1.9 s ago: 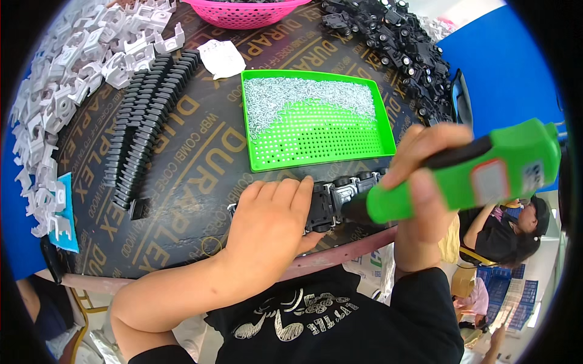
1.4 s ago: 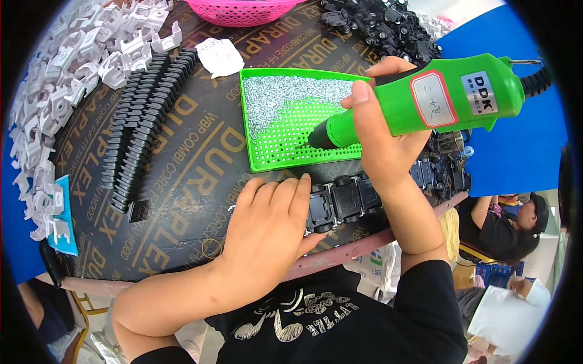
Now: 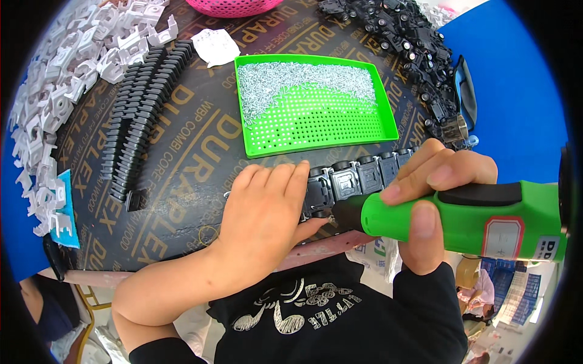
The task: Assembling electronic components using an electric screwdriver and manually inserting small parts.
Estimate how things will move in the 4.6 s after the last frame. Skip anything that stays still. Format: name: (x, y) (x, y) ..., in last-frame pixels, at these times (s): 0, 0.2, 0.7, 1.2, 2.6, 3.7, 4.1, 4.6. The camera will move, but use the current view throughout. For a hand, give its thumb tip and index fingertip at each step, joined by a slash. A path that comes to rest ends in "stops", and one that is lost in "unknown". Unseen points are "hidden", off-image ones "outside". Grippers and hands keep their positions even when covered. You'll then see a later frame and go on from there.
green electric screwdriver: (460, 218) (453, 219) (494, 178) (427, 69) (474, 212) (446, 89) (411, 73) (453, 108)
row of black and white toy cars: (315, 191) (317, 189) (311, 192) (312, 189) (328, 189) stops
left hand: (305, 222)/(306, 165) (311, 221)/(303, 164) (304, 216)/(300, 152) (319, 275)/(263, 202) (305, 232)/(284, 175) (316, 225)/(286, 170) (310, 228)/(279, 172) (309, 225)/(281, 176)
right hand: (415, 218)/(447, 166) (359, 233)/(393, 187) (438, 165)/(454, 116) (358, 57)/(377, 43) (385, 226)/(427, 143) (375, 64)/(398, 49) (343, 56)/(364, 44) (408, 60)/(429, 51)

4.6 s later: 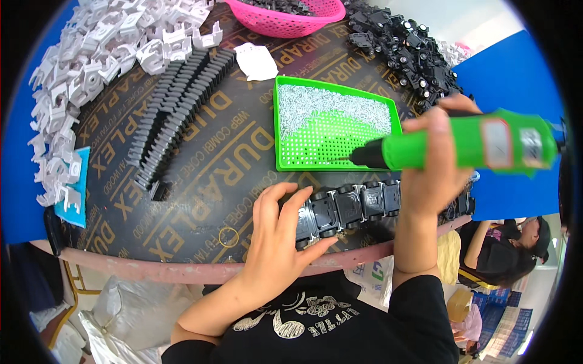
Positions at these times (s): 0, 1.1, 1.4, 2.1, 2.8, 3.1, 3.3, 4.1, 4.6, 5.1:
green electric screwdriver: (460, 146) (454, 236) (452, 243) (449, 251) (440, 208) (457, 199) (435, 117) (461, 214) (447, 242) (466, 168)
left hand: (323, 238)/(306, 190) (319, 234)/(315, 209) (313, 231)/(314, 221) (312, 233)/(314, 221) (325, 240)/(314, 195) (326, 242)/(314, 196) (326, 241)/(316, 195) (325, 240)/(321, 190) (320, 240)/(319, 191) (325, 241)/(320, 192)
right hand: (430, 105)/(447, 98) (464, 246)/(473, 186) (460, 265)/(472, 195) (445, 277)/(469, 205) (343, 211)/(375, 173) (441, 176)/(450, 148) (390, 92)/(405, 80) (461, 187)/(467, 149) (372, 257)/(406, 219) (442, 131)/(440, 118)

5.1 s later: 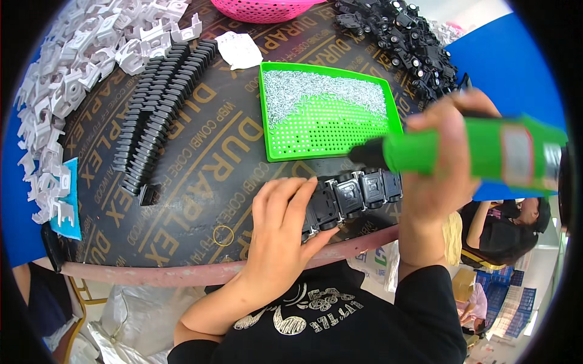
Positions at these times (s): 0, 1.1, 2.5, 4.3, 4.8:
green electric screwdriver: (469, 150) (465, 203) (457, 139) (457, 156) (430, 212)
left hand: (324, 231)/(314, 182) (326, 229)/(311, 182) (309, 307)/(272, 225) (257, 235)/(243, 191) (308, 235)/(283, 178)
right hand: (441, 111)/(438, 97) (465, 181)/(462, 126) (449, 115)/(435, 107) (446, 120)/(462, 107) (386, 212)/(415, 138)

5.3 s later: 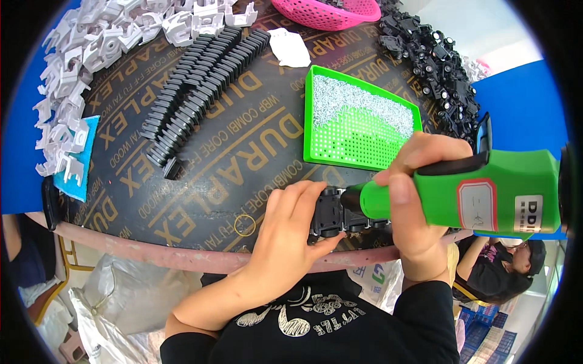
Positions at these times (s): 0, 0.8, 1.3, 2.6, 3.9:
green electric screwdriver: (451, 196) (458, 133) (446, 224) (453, 133) (448, 228)
row of black and white toy cars: (375, 214) (380, 204) (374, 197) (381, 206) (380, 204)
right hand: (372, 198)/(408, 166) (414, 101)/(424, 97) (442, 231)/(476, 159) (416, 105)/(428, 94) (400, 253)/(446, 200)

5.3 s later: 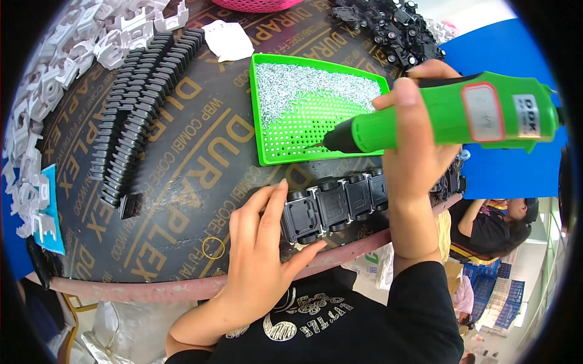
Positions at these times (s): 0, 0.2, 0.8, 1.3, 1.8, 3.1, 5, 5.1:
green electric screwdriver: (446, 118) (442, 117) (438, 113) (475, 220) (440, 262) (502, 127) stops
left hand: (311, 242)/(283, 184) (311, 245)/(284, 186) (307, 243)/(285, 187) (312, 241)/(291, 186) (303, 240)/(285, 183) (289, 227)/(310, 195) (411, 248)/(439, 224) (392, 208)/(410, 171)
right hand: (409, 84)/(413, 74) (390, 86)/(409, 69) (387, 85)/(400, 70) (509, 225)/(512, 158) (353, 303)/(400, 254) (438, 164)/(447, 142) (406, 263)/(427, 241) (413, 235)/(440, 214)

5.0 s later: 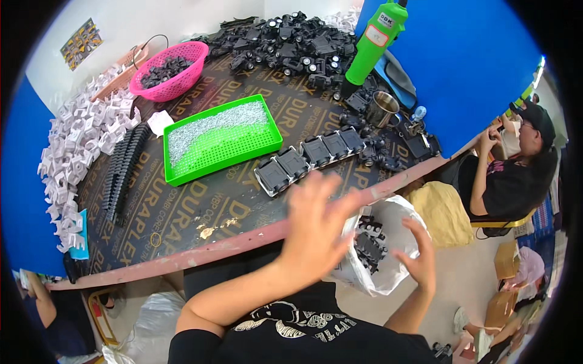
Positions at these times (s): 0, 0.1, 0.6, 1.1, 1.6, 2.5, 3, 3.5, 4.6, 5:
row of black and white toy cars: (312, 155) (312, 155) (290, 162) (368, 253) (359, 240) hidden hidden hidden hidden hidden
left hand: (345, 230)/(349, 188) (297, 193)/(279, 151) (270, 199)/(244, 157) (362, 282)/(370, 222) (338, 276)/(352, 237) (181, 212)/(185, 199) (117, 186)/(114, 173) (116, 200)/(112, 193) (123, 198)/(115, 185) (125, 193)/(117, 180)
right hand: (388, 257)/(403, 223) (361, 219)/(378, 182) (317, 174)/(321, 145) (370, 259)/(400, 236) (365, 243)/(375, 227) unknown

